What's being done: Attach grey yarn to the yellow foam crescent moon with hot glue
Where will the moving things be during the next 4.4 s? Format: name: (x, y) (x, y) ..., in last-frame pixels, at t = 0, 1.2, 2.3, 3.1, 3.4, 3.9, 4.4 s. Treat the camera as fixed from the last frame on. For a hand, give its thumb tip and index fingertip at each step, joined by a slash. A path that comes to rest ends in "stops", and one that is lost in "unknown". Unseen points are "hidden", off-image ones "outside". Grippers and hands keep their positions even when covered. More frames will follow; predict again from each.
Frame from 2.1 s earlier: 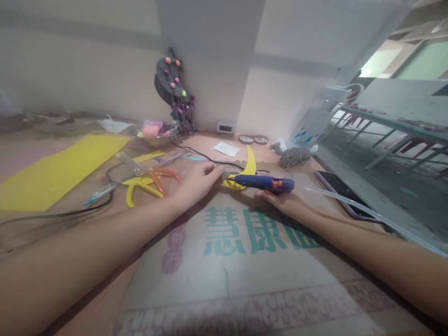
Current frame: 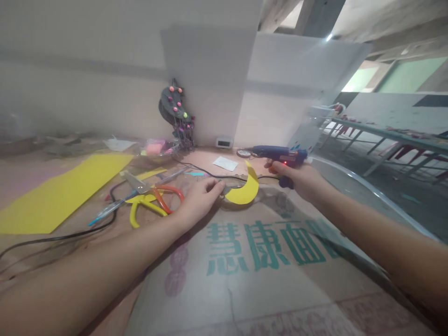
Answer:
yellow foam crescent moon: (249, 190) (243, 179) (256, 177) (270, 193) (257, 180) (273, 191) (270, 191)
blue hot glue gun: (280, 155) (245, 158) stops
grey yarn strand: (223, 196) (220, 190) (230, 191) (238, 195) (228, 188) (238, 194) (237, 194)
left hand: (225, 182)/(220, 195) (219, 174)/(216, 188) (229, 175)/(229, 184) (237, 187)/(237, 199) (227, 180)/(228, 190) (239, 187)/(240, 196) (238, 188)/(238, 198)
right hand: (271, 162)/(267, 163) (242, 214)/(242, 208) (239, 211)/(234, 201) (241, 211)/(232, 209) (248, 204)/(242, 210) (238, 218)/(234, 207) (239, 219)/(234, 209)

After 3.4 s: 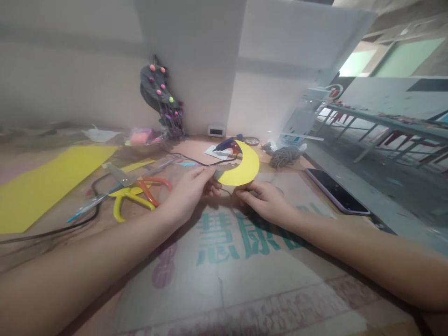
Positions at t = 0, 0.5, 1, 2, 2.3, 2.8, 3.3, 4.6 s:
yellow foam crescent moon: (249, 168) (265, 178) (262, 179) (261, 179) (262, 168) (261, 170) (262, 173) (258, 165)
grey yarn strand: (219, 177) (229, 183) (227, 183) (227, 182) (224, 178) (223, 178) (225, 181) (225, 185)
left hand: (218, 168)/(218, 179) (229, 175)/(231, 185) (229, 176)/(229, 187) (228, 176)/(229, 186) (223, 168)/(228, 177) (223, 169)/(228, 178) (225, 171)/(229, 181) (218, 164)/(222, 173)
right hand: (240, 193)/(234, 199) (229, 208)/(225, 196) (230, 209)/(225, 198) (233, 207)/(225, 203) (228, 216)/(234, 215) (238, 190)/(237, 203) (237, 194)/(234, 205) (238, 205)/(241, 208)

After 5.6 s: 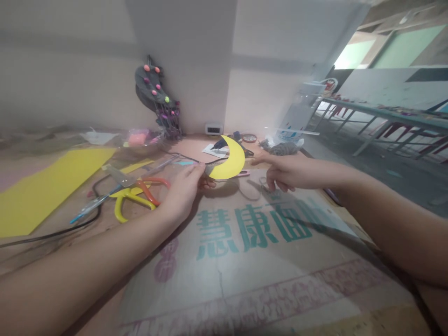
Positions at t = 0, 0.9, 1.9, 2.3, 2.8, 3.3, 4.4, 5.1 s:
yellow foam crescent moon: (235, 162) (247, 166) (256, 186) (253, 189) (244, 195) (243, 197) (247, 191) (258, 200)
grey yarn strand: (209, 172) (219, 186) (228, 200) (228, 203) (239, 188) (240, 188) (236, 186) (243, 183)
left hand: (209, 164)/(211, 173) (217, 168)/(216, 179) (226, 182)/(223, 193) (227, 185)/(226, 185) (236, 196)/(238, 183) (237, 201)/(241, 195) (229, 187)/(229, 188) (227, 190)/(233, 180)
right hand: (272, 182)/(251, 173) (233, 209)/(225, 202) (237, 219)/(239, 224) (238, 223)/(241, 229) (250, 176)/(246, 189) (250, 179)/(244, 192) (245, 179)/(248, 187) (263, 166)/(264, 168)

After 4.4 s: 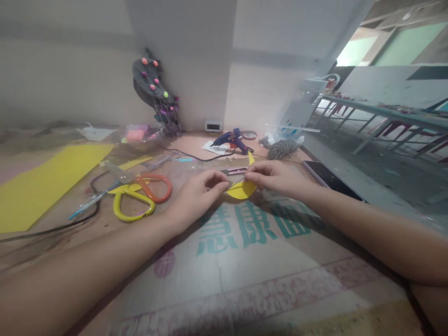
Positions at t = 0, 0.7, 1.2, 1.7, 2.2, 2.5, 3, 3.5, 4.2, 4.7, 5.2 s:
yellow foam crescent moon: (247, 188) (257, 197) (264, 197) (266, 203) (268, 204) (255, 191) (264, 194) (264, 195) (261, 177) (261, 176) (264, 198)
grey yarn strand: (236, 182) (243, 180) (242, 182) (244, 186) (245, 192) (229, 185) (232, 184) stops
left hand: (228, 183)/(229, 185) (227, 186)/(233, 176) (228, 186)/(234, 177) (230, 189)/(236, 181) (231, 191)/(237, 183) (225, 183)/(230, 174) (227, 185)/(233, 176) (229, 188)/(233, 185) (237, 197)/(236, 187) (236, 193)/(236, 190) (230, 187)/(230, 186)
right hand: (244, 176)/(248, 183) (263, 162)/(264, 165) (257, 172)/(252, 173) (262, 163)/(256, 165) (267, 158)/(259, 157) (256, 170)/(244, 153) (241, 183)/(230, 176) (236, 188)/(237, 189) (242, 186)/(241, 183) (243, 187)/(241, 184) (237, 187)/(237, 188)

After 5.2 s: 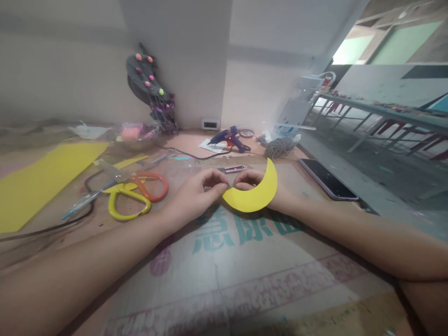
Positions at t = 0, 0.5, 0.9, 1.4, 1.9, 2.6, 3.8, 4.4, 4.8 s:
yellow foam crescent moon: (260, 196) (259, 195) (259, 193) (262, 198) (247, 168) (247, 165) stops
grey yarn strand: (230, 185) (229, 183) (229, 182) (230, 185) (219, 171) (228, 188) stops
left hand: (226, 185)/(227, 184) (225, 184)/(226, 182) (224, 183)/(226, 182) (227, 186)/(228, 184) (216, 172)/(213, 166) (229, 187)/(228, 190) (226, 184)/(225, 192) (230, 191)/(237, 187) (230, 190)/(236, 168)
right hand: (234, 185)/(234, 187) (236, 183)/(238, 186) (237, 184)/(238, 187) (236, 184)/(236, 185) (241, 180)/(236, 179) (244, 174)/(242, 183) (244, 170)/(243, 178) (239, 179)/(241, 189) (241, 173)/(244, 192)

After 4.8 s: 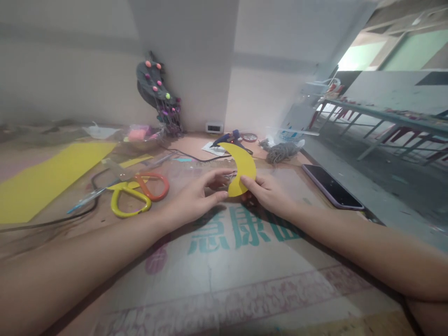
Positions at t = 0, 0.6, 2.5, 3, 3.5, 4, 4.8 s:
yellow foam crescent moon: (246, 168) (247, 168) (249, 164) (251, 169) (251, 172) (238, 169) (239, 162)
blue hot glue gun: (231, 138) (231, 138) (231, 138) (228, 138) (240, 130) (275, 171) (258, 182)
grey yarn strand: (227, 191) (215, 175) (236, 195) (237, 197) (236, 195) (231, 189) (229, 187)
left hand: (228, 193)/(235, 171) (220, 175)/(219, 182) (222, 183)/(222, 181) (223, 184)/(223, 182) (222, 181)/(220, 184) (216, 175)/(213, 179) (215, 175)/(210, 181)
right hand: (240, 176)/(243, 195) (237, 189)/(232, 173) (256, 169)/(251, 158) (237, 155)/(238, 143) (236, 140)/(240, 142) (257, 175)/(256, 177) (249, 190)/(253, 193)

